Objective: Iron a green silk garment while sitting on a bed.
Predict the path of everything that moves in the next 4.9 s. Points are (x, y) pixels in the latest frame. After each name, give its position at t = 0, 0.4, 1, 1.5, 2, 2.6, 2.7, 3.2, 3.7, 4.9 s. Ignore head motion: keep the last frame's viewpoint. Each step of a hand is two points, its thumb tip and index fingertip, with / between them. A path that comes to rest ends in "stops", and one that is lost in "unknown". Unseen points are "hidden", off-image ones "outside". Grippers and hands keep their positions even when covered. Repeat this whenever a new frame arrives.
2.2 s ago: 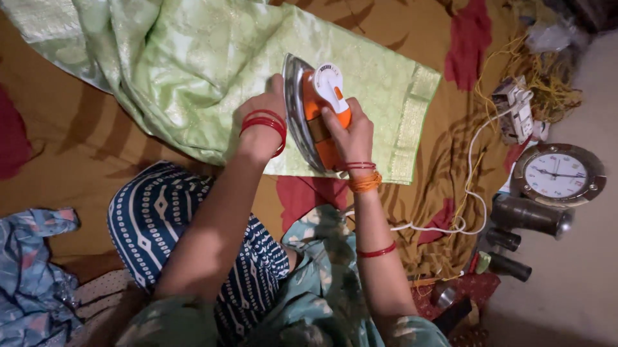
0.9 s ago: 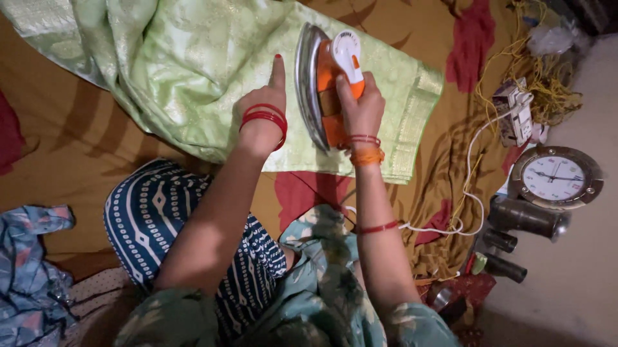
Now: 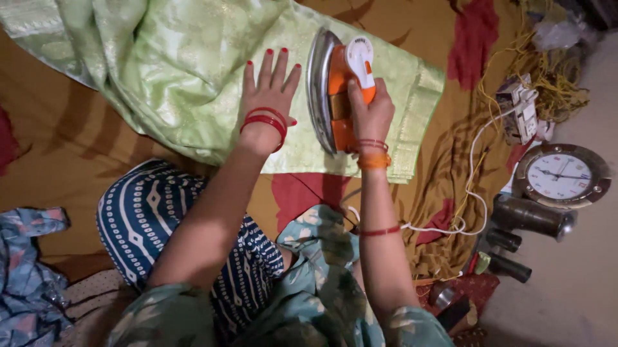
orange and white electric iron: (339, 94) (352, 104) (381, 94) (389, 111) (410, 111) (424, 112) (430, 111) (428, 132) (435, 134) (431, 176)
left hand: (292, 124)/(296, 65) (289, 126)/(295, 67) (290, 126)/(297, 66) (288, 127)/(298, 67) (289, 129)/(299, 70) (291, 128)/(301, 70) (292, 127)/(303, 68) (290, 129)/(302, 71) (292, 131)/(304, 71) (301, 141)/(315, 107)
right hand: (353, 81)/(362, 88) (365, 86)/(371, 95) (398, 73)/(402, 76) (407, 99)/(407, 106) (431, 94)/(427, 101) (444, 100)/(440, 104) (451, 97)/(448, 98) (444, 122)/(440, 127) (450, 121)/(446, 127) (432, 172)/(439, 171)

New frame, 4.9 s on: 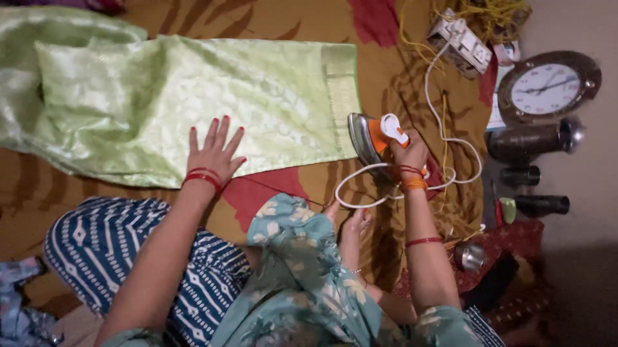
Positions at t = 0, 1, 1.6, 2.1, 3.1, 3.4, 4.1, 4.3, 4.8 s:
orange and white electric iron: (377, 143) (431, 145) (436, 151) (434, 156) (441, 160) stops
light green silk garment: (174, 111) (174, 111) (174, 111) (174, 111) (174, 111) (176, 112) (179, 117) (180, 116) (185, 105)
left hand: (245, 160)/(242, 127) (236, 162)/(228, 130) (221, 172)/(227, 151) (218, 168)/(225, 151) (205, 173)/(215, 143) (206, 170)/(213, 145) (237, 182)/(243, 155) (236, 183)/(244, 156) (224, 175)/(231, 149)
right hand: (393, 141)/(401, 137) (410, 154)/(424, 146) (422, 159)/(427, 157) (417, 164)/(423, 162) (325, 168)/(327, 157) (307, 185)/(306, 162) (322, 157)/(307, 168) (338, 147)/(335, 151) (361, 124)/(360, 126)

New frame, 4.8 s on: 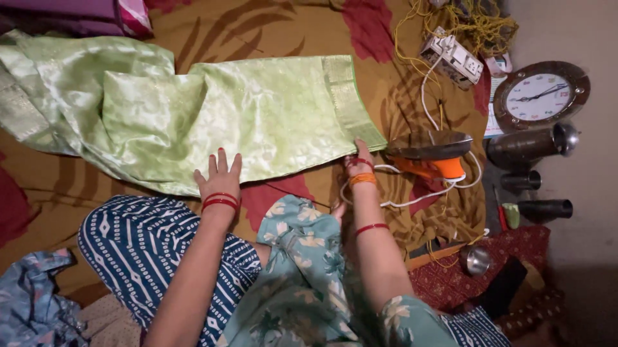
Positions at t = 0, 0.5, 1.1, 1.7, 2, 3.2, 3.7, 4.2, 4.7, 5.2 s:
light green silk garment: (198, 118) (203, 122) (191, 123) (182, 127) (177, 129) (202, 126) (203, 125) (260, 85) (225, 81) (178, 91)
left hand: (230, 178)/(237, 154) (228, 175)/(236, 146) (252, 181)/(270, 161) (258, 187)/(262, 166) (261, 182)/(263, 164) (270, 175)/(270, 171) (266, 174)/(271, 146) (289, 158)/(289, 130) (163, 99)/(141, 73) (112, 99)/(66, 75)
right hand: (358, 136)/(358, 139) (353, 140)/(361, 137) (323, 145)/(313, 128) (312, 137)/(305, 134) (284, 172)/(281, 162) (356, 146)/(363, 141) (348, 122)/(352, 111) (467, 22)/(479, 11) (273, 127)/(269, 113) (128, 143)/(134, 102)

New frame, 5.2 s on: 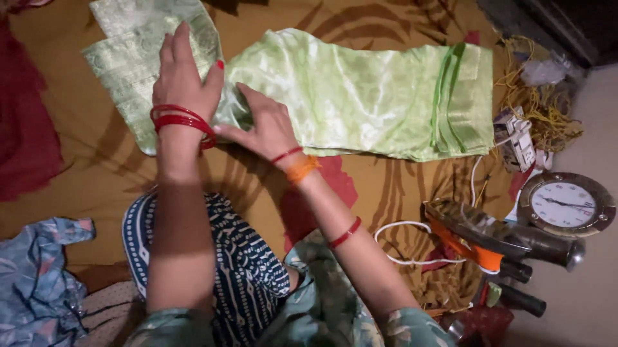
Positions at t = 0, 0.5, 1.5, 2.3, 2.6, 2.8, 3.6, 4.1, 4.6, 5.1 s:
orange and white electric iron: (470, 238) (470, 238) (470, 238) (470, 238) (470, 238) (470, 238) (438, 204) (372, 104) (357, 125) (363, 100)
light green silk garment: (295, 94) (294, 91) (301, 105) (322, 96) (320, 106) stops
left hand: (219, 73)/(180, 26) (84, 24)/outside (189, 87)/(194, 63) (300, 138)/(319, 122) (301, 141)/(324, 125) (302, 140)/(319, 126) (300, 147)/(315, 120) (301, 146)/(296, 92) (310, 131)/(315, 84) (315, 151)/(316, 85)
right hand: (220, 129)/(241, 85) (293, 117)/(294, 89) (239, 231)/(230, 199) (372, 158)/(382, 130) (402, 204)/(414, 196) (437, 255)/(442, 256) (449, 202)/(451, 202) (378, 87)/(382, 84) (356, 119)/(367, 123) (362, 96)/(373, 104)

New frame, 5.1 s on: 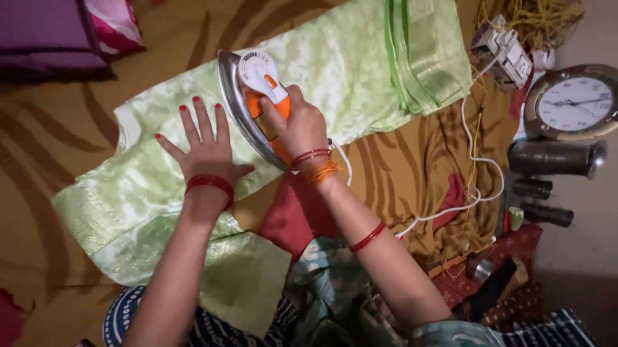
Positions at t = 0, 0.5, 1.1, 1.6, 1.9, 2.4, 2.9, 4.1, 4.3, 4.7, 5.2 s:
orange and white electric iron: (261, 111) (283, 121) (293, 70) (303, 92) (297, 71) (317, 106) (356, 127) (380, 68) (379, 75) (381, 102) (373, 119)
left hand: (255, 172)/(215, 104) (257, 169)/(211, 105) (262, 167)/(216, 102) (260, 169)/(213, 104) (250, 165)/(207, 105) (313, 107)/(297, 62) (332, 113)/(317, 90) (351, 64)/(329, 48) (356, 76)/(334, 57) (351, 92)/(334, 72) (337, 114)/(321, 98)
right hand: (264, 100)/(285, 98) (287, 107)/(307, 102) (298, 48)/(318, 47) (310, 75)/(330, 76) (307, 38)/(309, 48) (340, 127)/(356, 101) (339, 97)/(345, 63) (361, 80)/(377, 57) (364, 84)/(376, 57) (372, 76)/(387, 55) (367, 80)/(380, 61)

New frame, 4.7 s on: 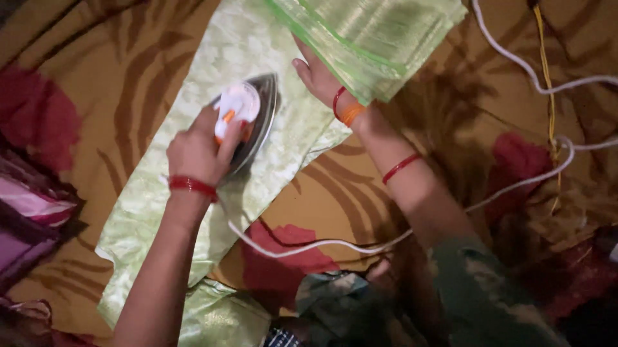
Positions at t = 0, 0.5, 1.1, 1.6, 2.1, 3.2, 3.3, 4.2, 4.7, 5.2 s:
orange and white electric iron: (239, 128) (242, 149) (296, 182) (294, 147) (284, 161) (279, 141) (287, 151) (290, 157) (277, 141) (293, 135)
left hand: (239, 120)/(218, 111) (242, 148)/(223, 142) (292, 182)/(275, 183) (295, 138)/(274, 142) (283, 146)/(262, 153) (282, 115)/(261, 122) (287, 132)/(265, 137) (291, 139)/(270, 146) (276, 113)/(260, 122) (238, 227)/(216, 213)
right hand: (294, 61)/(297, 27) (292, 69)/(296, 37) (302, 68)/(306, 40) (355, 116)/(352, 94) (340, 143)/(333, 132) (330, 141)/(323, 115) (333, 140)/(327, 122) (343, 134)/(339, 126) (344, 141)/(338, 133) (270, 128)/(278, 109)

